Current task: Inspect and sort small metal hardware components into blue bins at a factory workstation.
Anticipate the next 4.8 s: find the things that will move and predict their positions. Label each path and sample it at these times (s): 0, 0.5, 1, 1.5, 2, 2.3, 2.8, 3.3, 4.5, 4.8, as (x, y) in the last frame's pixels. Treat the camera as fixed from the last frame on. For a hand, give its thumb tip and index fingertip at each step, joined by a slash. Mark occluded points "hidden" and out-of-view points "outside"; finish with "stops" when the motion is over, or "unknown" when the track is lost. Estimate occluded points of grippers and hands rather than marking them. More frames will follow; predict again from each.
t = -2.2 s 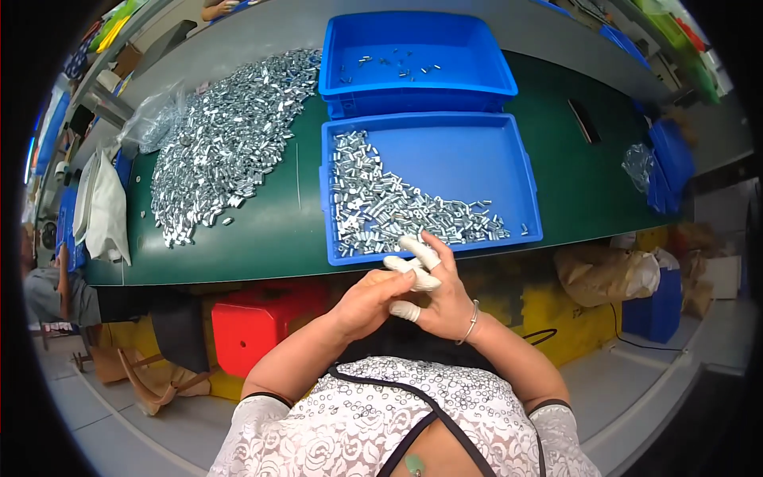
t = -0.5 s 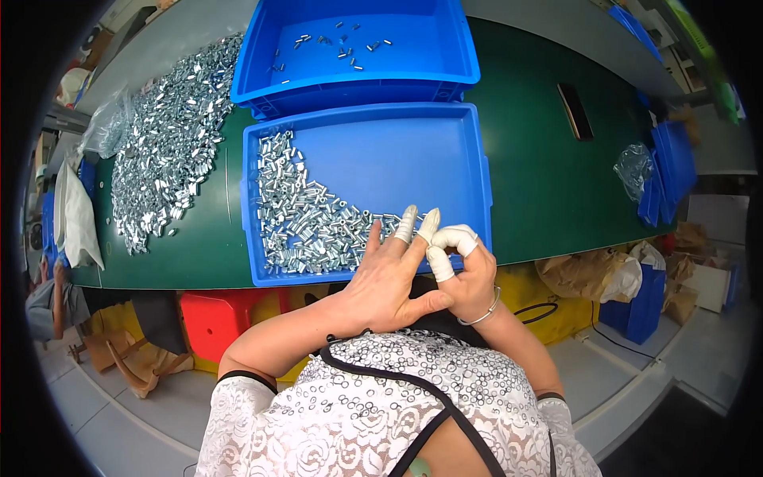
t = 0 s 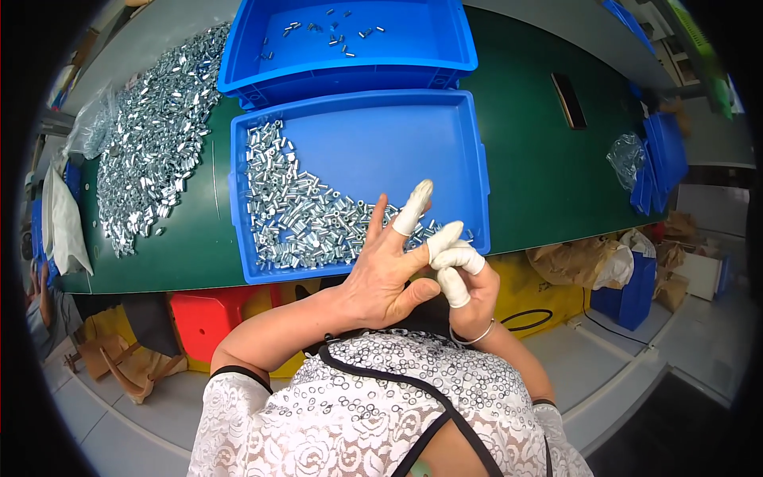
left hand: (445, 296)/(450, 228) (428, 312)/(439, 319) (407, 279)/(410, 315) (397, 251)/(433, 281) (380, 223)/(404, 227) (413, 210)/(413, 177) (382, 199)/(391, 168) (353, 222)/(375, 190) (418, 199)/(414, 189) (418, 211)/(414, 198)
right hand: (434, 277)/(434, 268) (441, 286)/(431, 281) (420, 280)/(411, 276) (404, 256)/(388, 240) (374, 246)/(363, 231) (440, 238)/(438, 225) (399, 200)/(402, 198) (374, 236)/(372, 229) (438, 217)/(445, 211) (431, 222)/(439, 217)

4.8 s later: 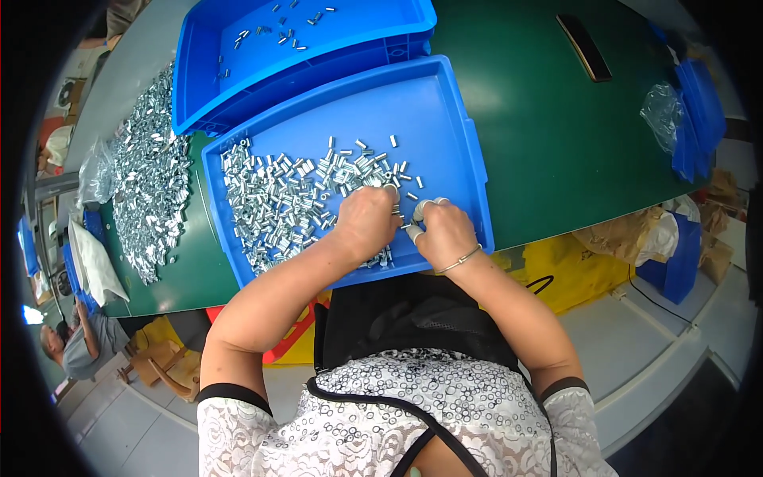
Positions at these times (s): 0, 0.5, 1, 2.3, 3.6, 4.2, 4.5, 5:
bunch of small silver metal sleeves: hidden hidden hidden hidden (387, 217) (246, 240) (252, 237) hidden
left hand: (396, 221)/(390, 206) (393, 237)/(384, 221) (360, 245)/(361, 231) (262, 242)/(264, 236) (378, 226)/(384, 214) (242, 248)/(245, 234) (247, 244)/(249, 231) (266, 212)/(281, 208)
right hand: (415, 229)/(423, 222) (422, 233)/(425, 222) (371, 251)/(374, 231) (300, 276)/(303, 258) (388, 229)/(390, 218) (252, 250)/(248, 234) (258, 246)/(254, 229) (284, 234)/(285, 218)

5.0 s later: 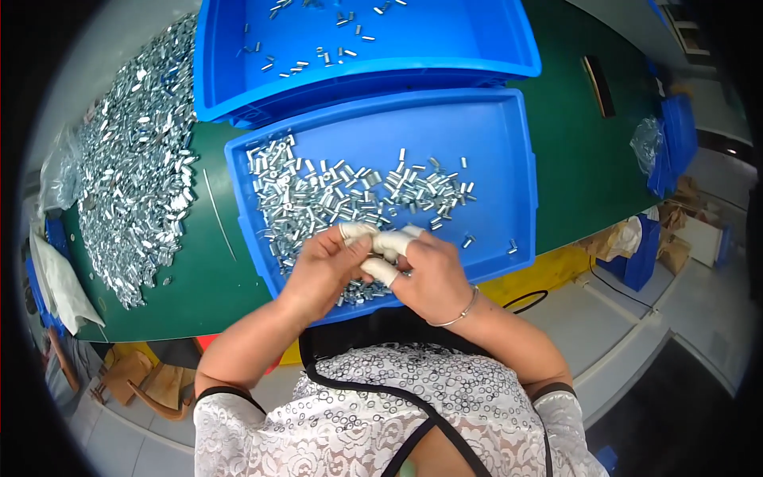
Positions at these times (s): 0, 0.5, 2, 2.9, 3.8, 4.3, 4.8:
bunch of small silver metal sleeves: hidden hidden (499, 226) (432, 234) (379, 285) (454, 270) (491, 239)
left hand: (369, 239)/(381, 232) (365, 17)/(379, 0) (469, 207)/(469, 198) (400, 231)/(404, 240) (367, 277)/(380, 297) (447, 274)/(448, 291) (483, 246)/(486, 253)
right hand: (381, 262)/(381, 243) (484, 230)/(485, 216) (493, 237)/(494, 221) (445, 231)/(429, 238) (391, 286)/(375, 271) (458, 274)/(447, 260) (500, 235)/(487, 223)

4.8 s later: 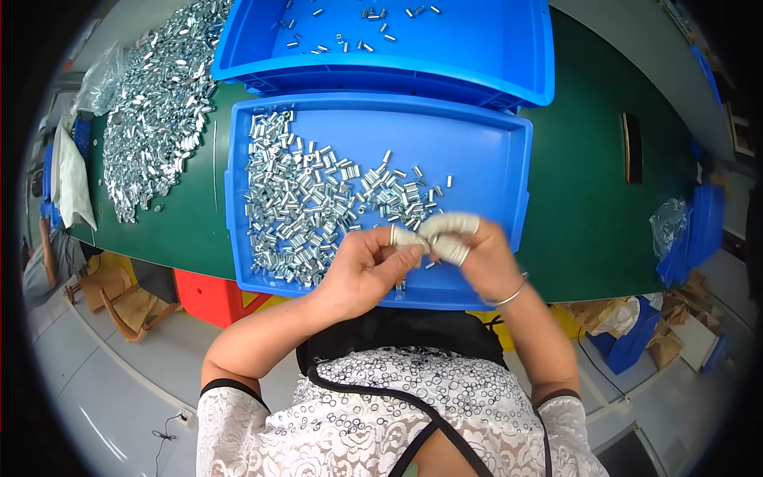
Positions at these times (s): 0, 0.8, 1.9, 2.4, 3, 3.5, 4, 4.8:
bunch of small silver metal sleeves: hidden hidden hidden (412, 201) (390, 271) (299, 270) (270, 282) (270, 263)
left hand: (416, 248)/(421, 259) (381, 150)/(376, 142) (349, 158)/(357, 156) (338, 168)/(347, 162) (383, 280)/(382, 265) (296, 280)/(295, 265) (267, 268)/(269, 284) (287, 250)/(295, 263)
right hand: (438, 242)/(427, 225) (417, 170)/(421, 169) (408, 170)/(407, 163) (401, 211)/(404, 197) (396, 284)/(399, 269) (315, 280)/(312, 267) (274, 277)/(273, 286) (270, 279)/(283, 268)

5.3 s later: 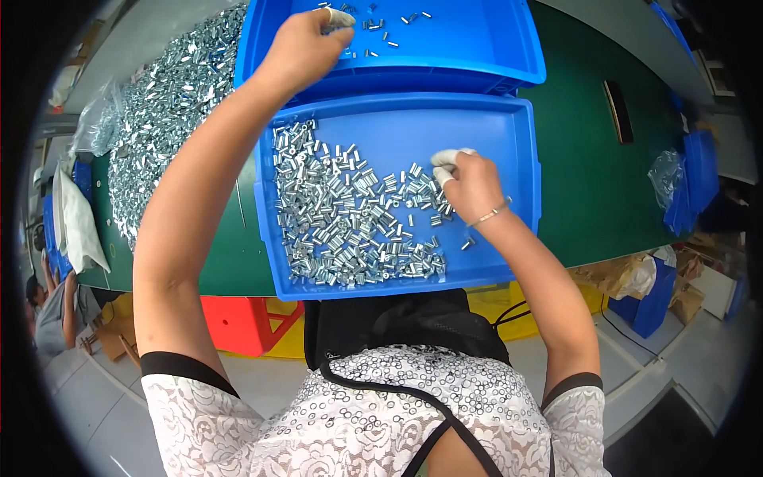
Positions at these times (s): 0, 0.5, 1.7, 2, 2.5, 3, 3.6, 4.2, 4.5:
bunch of small silver metal sleeves: hidden hidden hidden (381, 263) (361, 289) (361, 295) (353, 283) hidden hidden
left hand: (350, 30)/(354, 25) (386, 201)/(387, 195) (387, 209)/(390, 193) (365, 269)/(368, 257) (353, 299)/(356, 287) (360, 282)/(364, 299) (354, 266)/(368, 270) (342, 29)/(356, 16) (421, 142)/(413, 137)
right hand: (439, 173)/(434, 160) (425, 174)/(414, 171) (418, 222)/(427, 206) (386, 276)/(393, 262) (372, 301)/(375, 289) (367, 306)/(364, 303) (351, 290)/(355, 276) (445, 199)/(450, 192) (449, 191)/(451, 190)

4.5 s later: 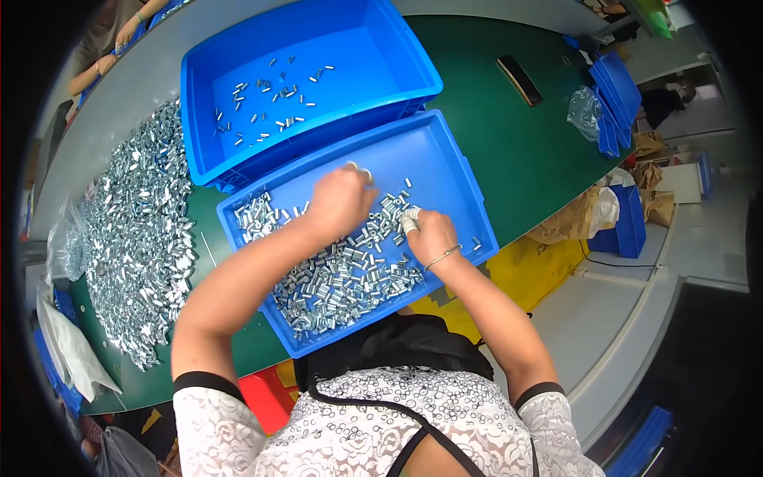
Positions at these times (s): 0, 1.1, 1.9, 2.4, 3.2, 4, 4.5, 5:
bunch of small silver metal sleeves: hidden hidden (408, 265) (393, 321) (341, 332) (353, 345) (364, 342) (358, 325)
left hand: (369, 190)/(361, 188) (403, 201)/(388, 203) (409, 276)/(404, 265) (385, 329)/(387, 314) (337, 341)/(337, 327) (350, 343)/(349, 353) (355, 336)/(361, 352) (360, 304)/(374, 312)
right hand: (407, 221)/(408, 219) (404, 198)/(404, 202) (421, 273)/(415, 258) (407, 320)/(402, 307) (354, 336)/(347, 321) (360, 343)/(358, 346) (368, 334)/(365, 347) (367, 335)/(366, 320)

